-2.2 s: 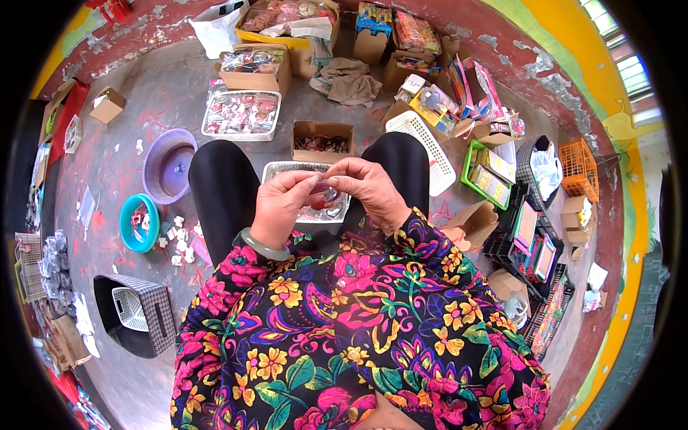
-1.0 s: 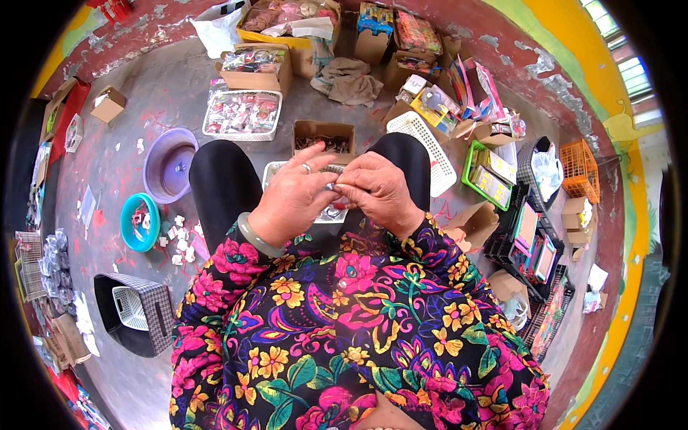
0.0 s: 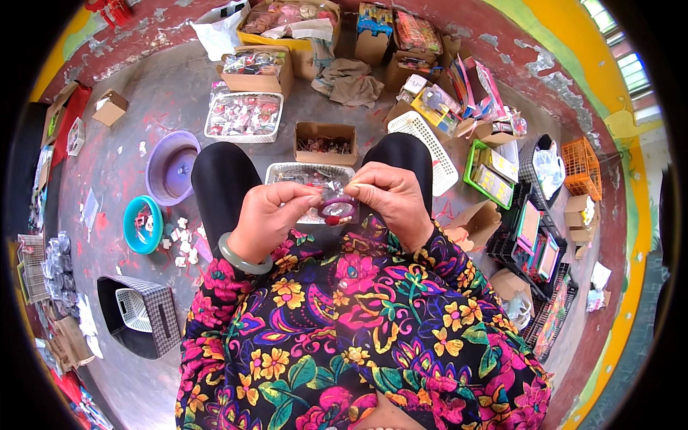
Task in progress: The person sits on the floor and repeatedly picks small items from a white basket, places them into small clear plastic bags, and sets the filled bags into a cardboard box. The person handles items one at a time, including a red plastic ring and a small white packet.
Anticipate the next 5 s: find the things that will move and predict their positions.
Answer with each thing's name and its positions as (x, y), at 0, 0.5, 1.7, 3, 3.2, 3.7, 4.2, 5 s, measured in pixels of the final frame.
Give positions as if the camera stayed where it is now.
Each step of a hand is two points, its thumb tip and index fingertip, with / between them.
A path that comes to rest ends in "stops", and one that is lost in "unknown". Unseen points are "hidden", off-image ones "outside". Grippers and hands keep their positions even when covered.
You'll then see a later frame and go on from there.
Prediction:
purple hair tie with red charm in clear bag: (337, 210) (323, 185) hidden hidden hidden hidden hidden hidden
clear plastic bag with red strip: hidden hidden (425, 147) (425, 147) (425, 147) (421, 152) (420, 159) (436, 158)
left hand: (311, 197)/(317, 198) (300, 164)/(311, 168) (286, 149)/(297, 148) (277, 157)/(284, 169) (281, 161)/(288, 173) (282, 165)/(288, 175) (282, 166)/(289, 177) (285, 162)/(294, 174)
right hand: (353, 191)/(350, 191) (343, 164)/(332, 164) (357, 199)/(361, 203) (436, 166)/(436, 166) (431, 158)/(434, 158) (419, 161)/(433, 159) (422, 165)/(430, 163) (439, 152)/(439, 154)

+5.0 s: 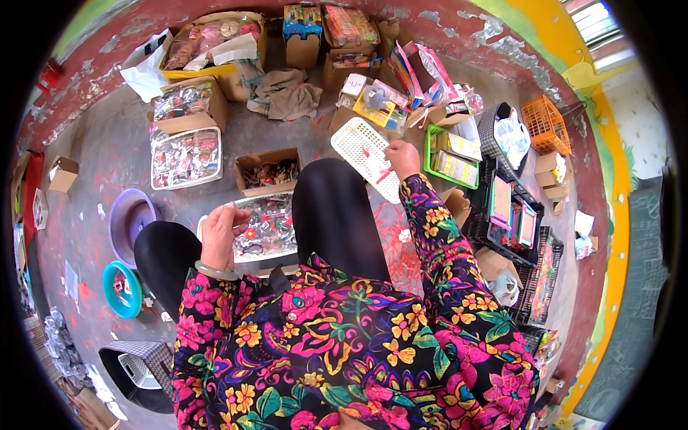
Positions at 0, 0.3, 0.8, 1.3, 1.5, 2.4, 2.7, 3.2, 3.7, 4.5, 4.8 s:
clear plastic bag with red strip: (380, 160) (360, 152) (223, 224) (215, 228) (218, 229) (230, 260) (235, 245) (219, 247) stops
left hand: (229, 205)/(240, 214) (229, 200)/(240, 208) (225, 216)/(244, 205) (210, 214)/(219, 205) (212, 217)/(220, 206) (261, 231)/(268, 225) (242, 221)/(259, 211) (230, 219)/(249, 207) (237, 222)/(251, 206) stops
right hand: (385, 150)/(387, 151) (377, 134)/(374, 135) (266, 204)/(258, 205) (265, 211)/(258, 211) (266, 207)/(261, 208) (275, 222)/(270, 216) (266, 217)/(254, 206) (260, 231)/(245, 216) (266, 222)/(263, 210) (255, 233)/(245, 223) (252, 238)/(251, 230)

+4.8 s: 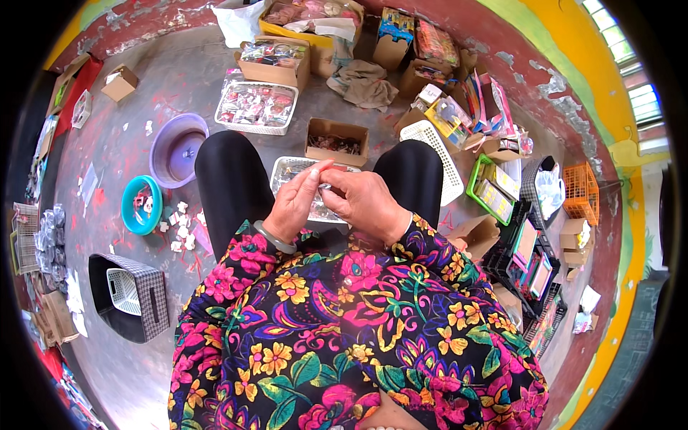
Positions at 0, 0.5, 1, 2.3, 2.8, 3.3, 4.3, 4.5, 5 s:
clear plastic bag with red strip: (325, 175) (326, 180) (330, 178) (308, 173) (300, 181) (312, 194) (309, 199) (309, 195) (313, 187)
pale gray hair tie with beads: hidden hidden hidden hidden hidden hidden hidden (351, 159) (343, 134)
left hand: (314, 173)/(332, 163) (315, 175)/(332, 164) (320, 179)/(328, 161) (298, 167)/(312, 167) (295, 177)/(303, 173) (305, 196)/(312, 187) (300, 199)/(310, 195) (303, 196)/(313, 192) (304, 181)/(315, 181)
right hand: (327, 191)/(327, 184) (328, 194)/(334, 189) (334, 178)/(329, 188) (319, 185)/(319, 177) (309, 201)/(310, 196) (356, 114)/(354, 115) (354, 161)/(355, 160) (353, 150)/(355, 146) (360, 119)/(356, 123)

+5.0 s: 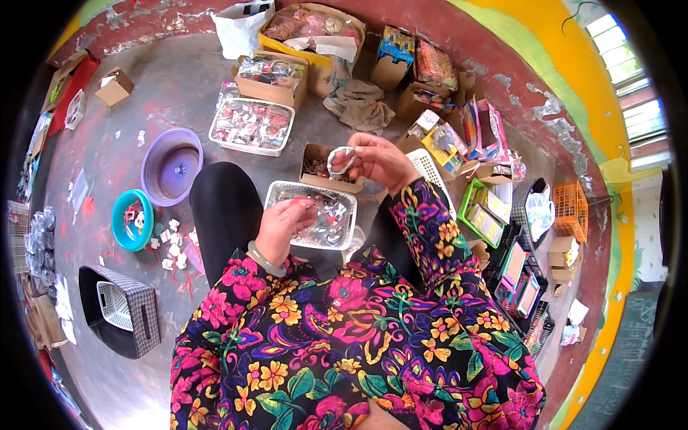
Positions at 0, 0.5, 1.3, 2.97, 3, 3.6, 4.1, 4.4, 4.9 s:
clear plastic bag with red strip: (311, 209) (323, 214) (321, 216) (323, 209) stops
pale gray hair tie with beads: (341, 160) (341, 201) (338, 190) (331, 201) (332, 201) (329, 205) (326, 200) (327, 203) (327, 206)
left hand: (302, 202)/(312, 203) (314, 203)/(322, 207) (317, 205)/(323, 210) (316, 208)/(325, 208) (317, 208)/(325, 208) (318, 207)/(326, 210) (311, 201)/(324, 197) stops
right hand: (358, 147)/(354, 151) (349, 194)/(355, 195) (343, 187)/(339, 181) (331, 205)/(326, 200) (330, 205)/(324, 199) (330, 208)/(326, 202) (338, 196)/(333, 186) (336, 196)/(334, 192) (336, 197)/(335, 194)

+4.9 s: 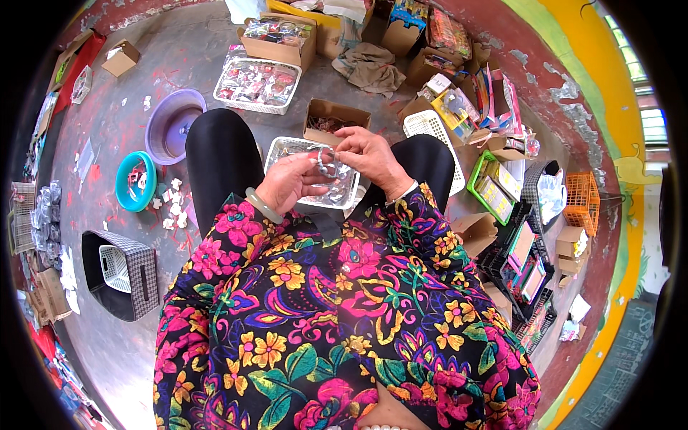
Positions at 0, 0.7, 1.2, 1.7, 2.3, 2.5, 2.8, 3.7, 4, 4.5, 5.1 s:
clear plastic bag with red strip: (328, 168) (330, 168) (328, 169) (329, 173) (328, 170) (328, 172) (327, 173) (327, 176) (328, 173) (327, 171) (331, 144)
pale gray hair tie with beads: (330, 164) (333, 170) (332, 175) (332, 179) (330, 178) (331, 178) (329, 179) (329, 182) (329, 177) (328, 175) (332, 161)
right hand: (340, 155)/(339, 152) (339, 152)/(337, 151) (335, 149)/(335, 157) (327, 154)/(325, 165) (339, 144)/(330, 158) (332, 153)/(326, 161) (329, 154)/(322, 160) (325, 160)/(320, 165) (330, 150)/(322, 157) (332, 147)/(325, 147) (346, 135)/(342, 144)

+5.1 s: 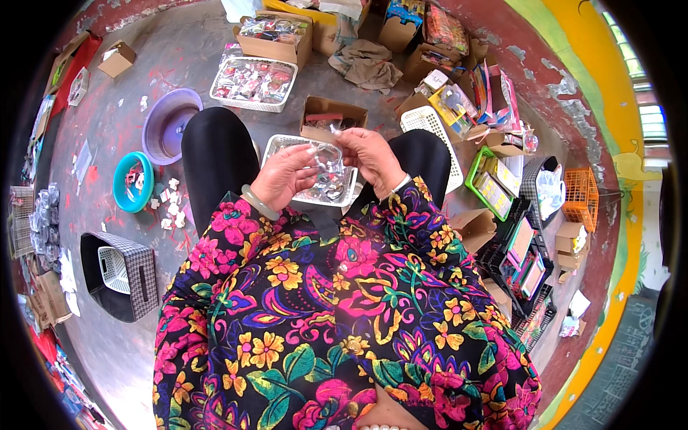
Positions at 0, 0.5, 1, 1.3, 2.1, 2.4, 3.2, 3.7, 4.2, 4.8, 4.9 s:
clear plastic bag with red strip: (326, 142) (325, 135) (319, 136) (317, 138) (308, 136) (307, 136) (315, 143) (312, 144) (299, 140) stops
pale gray hair tie with beads: (327, 158) (326, 150) (320, 151) (319, 154) (314, 147) (316, 146) (319, 158) (316, 155) (311, 152) stops
left hand: (308, 151)/(316, 148) (316, 161)/(316, 158) (314, 157)/(319, 154) (307, 148)/(317, 146) (298, 145)/(305, 146) (297, 141)/(307, 148) (316, 167)/(316, 162) (312, 160)/(317, 160) (295, 146)/(303, 150) (301, 153)/(303, 142) (302, 154)/(304, 142)
right hand: (340, 132)/(337, 141) (342, 129)/(335, 135) (331, 142)/(328, 141) (334, 139)/(330, 141) (333, 146)/(329, 150) (336, 142)/(333, 151) (331, 152)/(331, 157) stops

